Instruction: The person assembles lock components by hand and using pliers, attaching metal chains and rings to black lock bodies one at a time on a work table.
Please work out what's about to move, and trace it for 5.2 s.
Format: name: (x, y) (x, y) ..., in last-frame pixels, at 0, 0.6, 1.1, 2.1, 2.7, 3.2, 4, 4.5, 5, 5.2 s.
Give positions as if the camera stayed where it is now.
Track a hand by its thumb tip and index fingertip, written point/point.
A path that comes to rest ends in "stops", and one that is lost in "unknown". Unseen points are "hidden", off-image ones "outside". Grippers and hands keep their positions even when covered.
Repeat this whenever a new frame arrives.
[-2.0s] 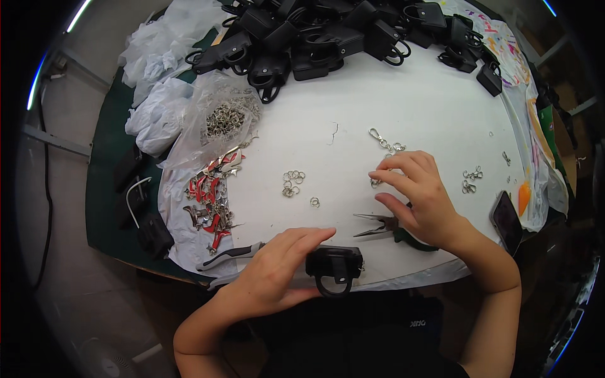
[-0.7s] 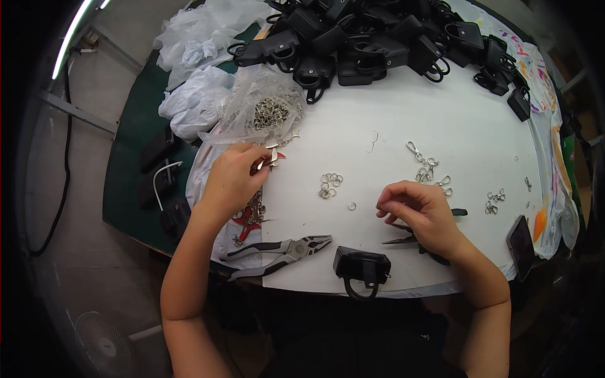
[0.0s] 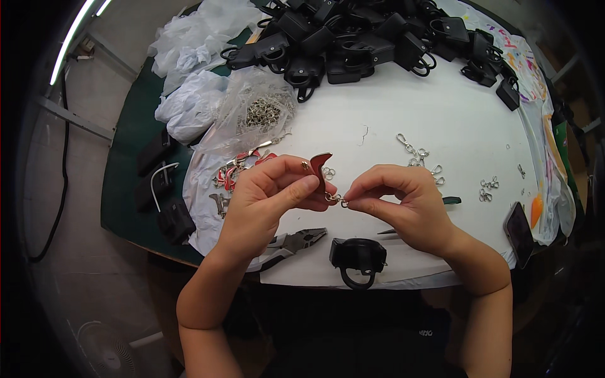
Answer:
black mini handbag case: (358, 257) (358, 257) (358, 257) (361, 257) (361, 264) (353, 264) (344, 287) stops
black mini handbag case: (304, 73) (304, 73) (360, 121) (348, 141) stops
red boot charm with chain: (320, 176) (374, 178) (413, 180) (409, 217) (385, 233) (395, 242) hidden hidden hidden hidden
small silver jump ring: (344, 202) (392, 183) (415, 175) (408, 212) (380, 232) (384, 225) (368, 295) (364, 283) (361, 272) (358, 272)
left hand: (309, 178)/(318, 170) (330, 142)/(325, 123) (345, 99)/(346, 103) (341, 283)/(351, 265) (351, 277)/(339, 240) (339, 264)/(323, 236) (330, 262)/(339, 260) (356, 279)/(345, 253) (348, 271)/(346, 252) (349, 272)/(346, 254)
right hand: (354, 203)/(350, 197) (398, 187)/(401, 186) (417, 184)/(420, 179) (414, 214)/(413, 210) (384, 234)/(384, 230) (388, 222)/(387, 219) (373, 300)/(369, 293) (364, 272)/(360, 260) (363, 279)/(362, 265) (361, 278)/(359, 264)

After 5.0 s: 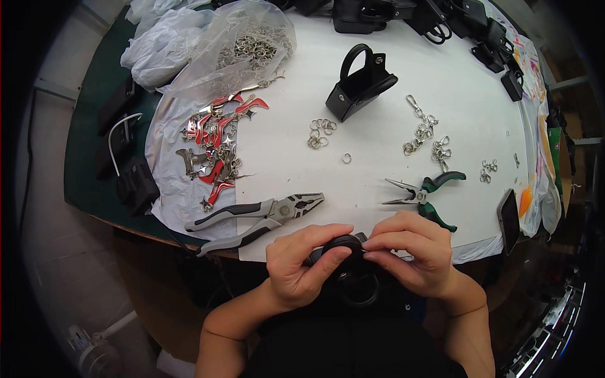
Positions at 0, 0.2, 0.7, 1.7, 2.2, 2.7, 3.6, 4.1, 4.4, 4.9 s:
black mini handbag case: (348, 265) (348, 264) (349, 267) (349, 251) (368, 248) (368, 246) (368, 250) (349, 250) (339, 250) (331, 246)
gray-handled combination pliers: (278, 210) (278, 210) (278, 210) (278, 210) (273, 211) (301, 281) (304, 286) (285, 286) (277, 284) (270, 281)
green-handled needle-nose pliers: (422, 196) (422, 196) (422, 196) (422, 196) (422, 196) (422, 196) (422, 196) (423, 196) (437, 254) (420, 280)
small silver jump ring: (364, 250) (362, 251) (363, 257) (364, 270) (381, 288) (378, 286) (371, 296) (364, 294) (356, 290) (355, 286)
left hand: (349, 248)/(347, 226) (350, 250)/(348, 228) (356, 264)/(352, 238) (351, 274)/(363, 265) (259, 240)/(240, 225) (263, 292)/(250, 275) (248, 303)/(232, 277) (240, 304)/(219, 275) (241, 298)/(237, 255) (247, 288)/(239, 246)
right hand: (365, 258)/(368, 242) (363, 257)/(366, 242) (359, 260)/(361, 246) (368, 277)/(377, 264) (380, 286)/(390, 276) (379, 285)/(387, 276) (378, 295)/(380, 288) (425, 221)/(440, 171) (435, 277)/(446, 222) (417, 303)/(437, 248)

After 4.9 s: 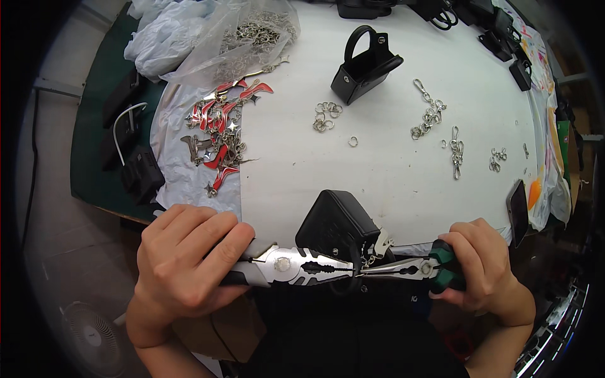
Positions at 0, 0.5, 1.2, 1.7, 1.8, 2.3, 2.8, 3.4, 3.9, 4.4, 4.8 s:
black mini handbag case: (337, 230) (336, 226) (352, 235) (357, 272) (359, 277) (360, 295) (359, 311) (171, 285) hidden hidden hidden
gray-handled combination pliers: (272, 265) (275, 264) (278, 196) stops
green-handled needle-nose pliers: (427, 268) (425, 268) (435, 259) (401, 196) stops
red boot charm with chain: (382, 243) (382, 243) (401, 240) (399, 245) (403, 251) (411, 269) (418, 288) hidden hidden hidden hidden
silver swivel clasp: hidden hidden hidden hidden hidden hidden hidden hidden hidden (417, 112) (430, 118)
small silver jump ring: (360, 272) (361, 269) (385, 269) hidden hidden hidden hidden hidden hidden hidden hidden
small silver jump ring: hidden hidden hidden hidden hidden hidden hidden hidden (441, 106) (441, 131) (440, 144)
left hand: (250, 274)/(242, 229) (254, 273)/(244, 223) (325, 263)/(316, 185) (362, 326)/(350, 189) (359, 338)/(342, 191) (348, 358)/(370, 217) (349, 369)/(370, 234) (167, 316)/(163, 276) (395, 174)/(397, 148) (417, 123)/(412, 125) (429, 126)/(429, 125)
right hand: (424, 293)/(445, 235) (421, 301)/(438, 245) (436, 288)/(441, 232) (411, 212)/(419, 169) (405, 225)/(404, 181) (377, 279)/(361, 261) (380, 296)/(358, 281) (402, 152)/(400, 140) (447, 111)/(446, 105) (445, 133)/(442, 127) (446, 144)/(441, 138)

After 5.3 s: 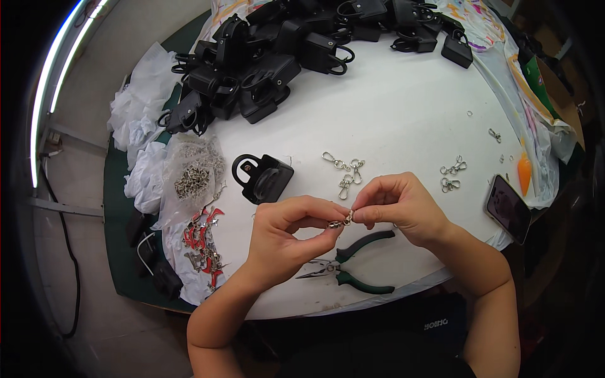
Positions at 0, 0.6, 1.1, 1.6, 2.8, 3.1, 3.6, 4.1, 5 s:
black mini handbag case: (278, 73) (268, 73) (291, 272) (281, 306) (296, 301) (297, 303) (292, 305) (297, 311) (284, 300)
gray-handled combination pliers: (244, 287) (244, 287) (244, 287) (244, 287) (256, 280) (227, 296) (255, 323) (253, 325) (238, 316)
green-handled needle-nose pliers: (334, 267) (334, 267) (334, 267) (334, 267) (334, 267) (334, 267) (334, 267) (334, 267) (346, 307)
silver swivel clasp: (337, 223) hidden hidden hidden hidden hidden hidden (330, 300) (316, 288)
small silver jump ring: (351, 216) (359, 192) (339, 248) (306, 308) hidden hidden hidden (304, 322) (286, 312)
left hand: (338, 228)/(341, 219) (248, 82)/(241, 67) (274, 286)/(255, 231) (282, 325)/(288, 258) (254, 299)/(233, 295) (237, 313)/(217, 305) (225, 333)/(215, 320) (223, 332)/(209, 325) (218, 329)/(205, 299)
right hand: (356, 217)/(354, 210) (363, 195)/(366, 190) (346, 249)/(343, 241) (311, 316)/(303, 307) (311, 311)/(311, 306) (310, 313)/(312, 308) (309, 320)/(312, 314) (336, 317)/(325, 277) (375, 313)/(351, 280)

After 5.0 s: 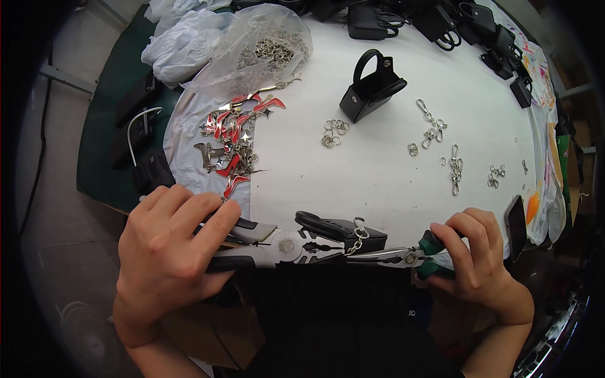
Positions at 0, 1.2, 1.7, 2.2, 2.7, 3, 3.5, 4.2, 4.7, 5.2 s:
black mini handbag case: (345, 234) (352, 246) (330, 235) (367, 236) (366, 226) stops
gray-handled combination pliers: (278, 247) (281, 255) (278, 214) stops
green-handled needle-nose pliers: (413, 257) (426, 256) (417, 236) (415, 198) (427, 189) stops
red boot charm with chain: (233, 184) (233, 184) (233, 184) (233, 184) (232, 184) (231, 183) (229, 187) (324, 137) (386, 132) (387, 140)
silver swivel clasp: (360, 232) (374, 239) (360, 224) (394, 230) (390, 244) stops
small silver jump ring: hidden hidden hidden hidden hidden (403, 151) (410, 141) (401, 169) (400, 177) (398, 180)
left hand: (220, 261)/(231, 210) (234, 262)/(238, 214) (282, 240)/(263, 196) (343, 235)/(386, 201) (273, 217)/(262, 172) (230, 182)/(220, 168) (226, 192)/(224, 174) (308, 127)/(310, 127) (367, 120)/(370, 117) (374, 133)/(375, 129)
right hand: (423, 272)/(436, 226) (426, 280)/(441, 229) (416, 256)/(425, 210) (410, 221)/(421, 177) (416, 159)/(419, 154) (409, 158)/(412, 154) (413, 148)/(415, 147) (406, 170)/(399, 163) (411, 182)/(401, 175) (406, 182)/(402, 174)

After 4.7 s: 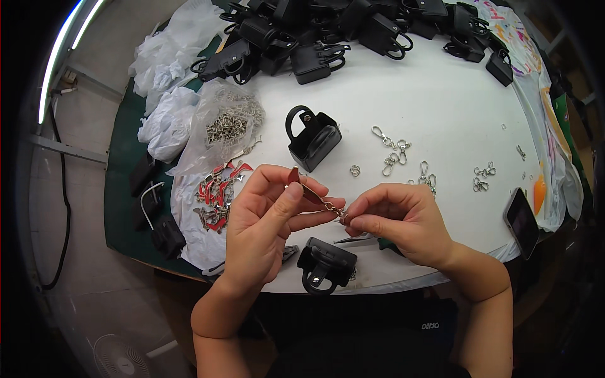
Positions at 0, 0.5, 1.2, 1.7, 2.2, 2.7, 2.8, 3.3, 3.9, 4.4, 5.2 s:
gray-handled combination pliers: (286, 252) (286, 252) (286, 252) (286, 252) (286, 252) (286, 252) (286, 252) (286, 252) (286, 252) (286, 252) (293, 282)
red boot charm with chain: (306, 190) (312, 196) hidden hidden hidden hidden hidden hidden hidden (343, 274) (335, 271)
small silver jump ring: (344, 219) (347, 221) (334, 258) (348, 272) (342, 268) (337, 264) (338, 264) (340, 268) (343, 273) (344, 278) (346, 287)
left hand: (290, 183)/(297, 177) (300, 192)/(304, 186) (336, 283)/(305, 262) (320, 256)/(323, 239) (339, 268)/(327, 247) (339, 265)/(331, 252) (339, 265)/(331, 252) (342, 269)/(331, 261) (339, 276)/(335, 261) (314, 294)/(296, 270) (260, 299)/(244, 286)
right hand: (355, 222)/(348, 216) (354, 221)/(351, 214) (341, 259)/(333, 251) (354, 271)/(351, 265) (343, 267)/(333, 255) (342, 269)/(334, 254) (341, 268)/(333, 254) (342, 270)/(332, 255) (346, 281)/(345, 271) (364, 290)/(358, 278) (350, 289)/(348, 280)

